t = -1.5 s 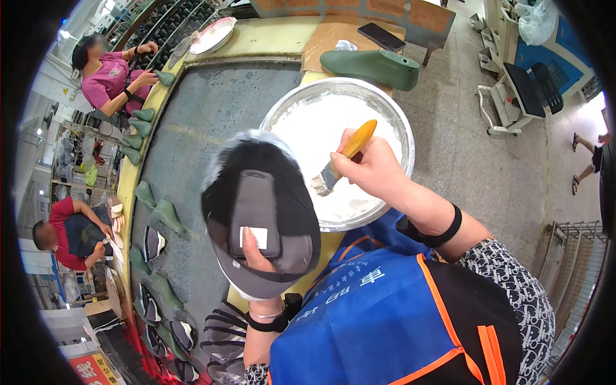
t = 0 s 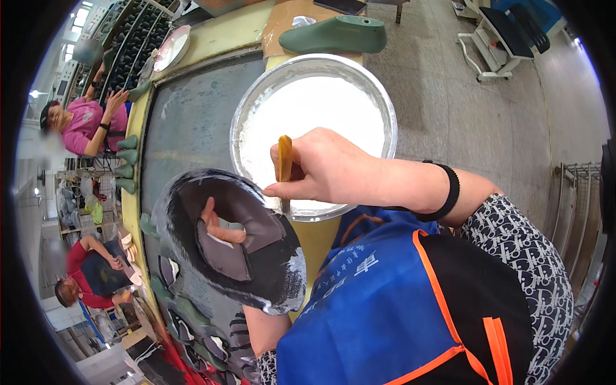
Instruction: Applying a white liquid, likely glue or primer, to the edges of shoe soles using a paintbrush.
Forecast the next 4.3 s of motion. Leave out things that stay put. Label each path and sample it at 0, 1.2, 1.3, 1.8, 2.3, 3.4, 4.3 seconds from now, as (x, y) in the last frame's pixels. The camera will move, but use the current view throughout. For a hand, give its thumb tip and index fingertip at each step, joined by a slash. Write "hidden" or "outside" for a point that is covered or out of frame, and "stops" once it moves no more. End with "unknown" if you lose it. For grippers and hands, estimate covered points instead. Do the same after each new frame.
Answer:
paintbrush with yellow handle: (284, 173) (317, 112) (310, 114) (303, 111) (306, 120) (330, 103) (317, 116)
gray shoe upper with white stripes: (231, 241) (199, 298) (203, 302) (205, 322) stops
gray shoe upper with white stripes: hidden hidden hidden hidden (285, 360) (269, 255) (177, 279)
stack of gray shoe uppers: (241, 332) (241, 332) (241, 332) (241, 332) (271, 342) (279, 253) (279, 253)
left hand: (210, 222)/(214, 204) (207, 291)/(203, 289) (209, 295)/(206, 293) (187, 313)/(179, 298) (266, 360)/(254, 360) (261, 260)/(216, 245) (185, 303)/(186, 289)
right hand: (278, 196)/(298, 182) (315, 104)/(319, 104) (312, 104)/(316, 104) (302, 101)/(310, 106) (303, 110)/(310, 114) (332, 91)/(322, 93) (320, 127)/(331, 117)

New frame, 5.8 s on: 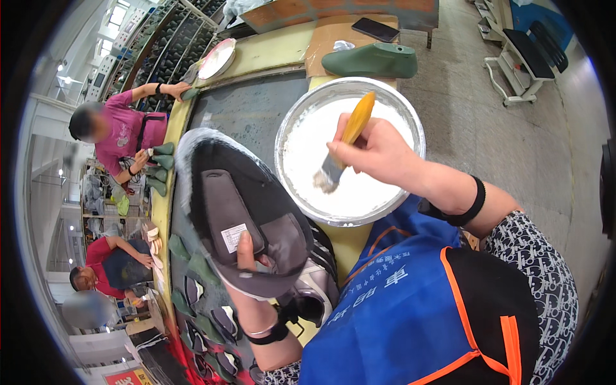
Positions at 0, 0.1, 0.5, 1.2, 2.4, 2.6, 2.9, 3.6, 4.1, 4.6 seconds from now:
paintbrush with yellow handle: (345, 142) (339, 124) (324, 161) (285, 163) (377, 139) (373, 131) (374, 125) (355, 131) (364, 139) (356, 145)
gray shoe upper with white stripes: (245, 212) (252, 212) (254, 195) (217, 229) (218, 263) (189, 254) (191, 261) stops
gray shoe upper with white stripes: (310, 284) (310, 284) (310, 284) (310, 284) (310, 284) (310, 284) (310, 284) (310, 284) (298, 283) (268, 238)
left hand: (243, 236)/(242, 231) (249, 236)/(255, 234) (255, 219)/(263, 215) (232, 214)/(217, 196) (225, 269)/(218, 269) (198, 272)/(200, 263) (158, 224)/(149, 233) (316, 282)/(289, 257) (293, 305)/(280, 278) (267, 252)/(272, 239)
right hand: (334, 149)/(342, 152) (328, 131)/(336, 136) (316, 164)/(327, 162) (278, 191)/(302, 168) (375, 123)/(378, 125) (373, 116)/(376, 120) (374, 111)/(377, 115) (361, 118)/(349, 123) (364, 127)/(359, 132) (355, 152)/(358, 145)

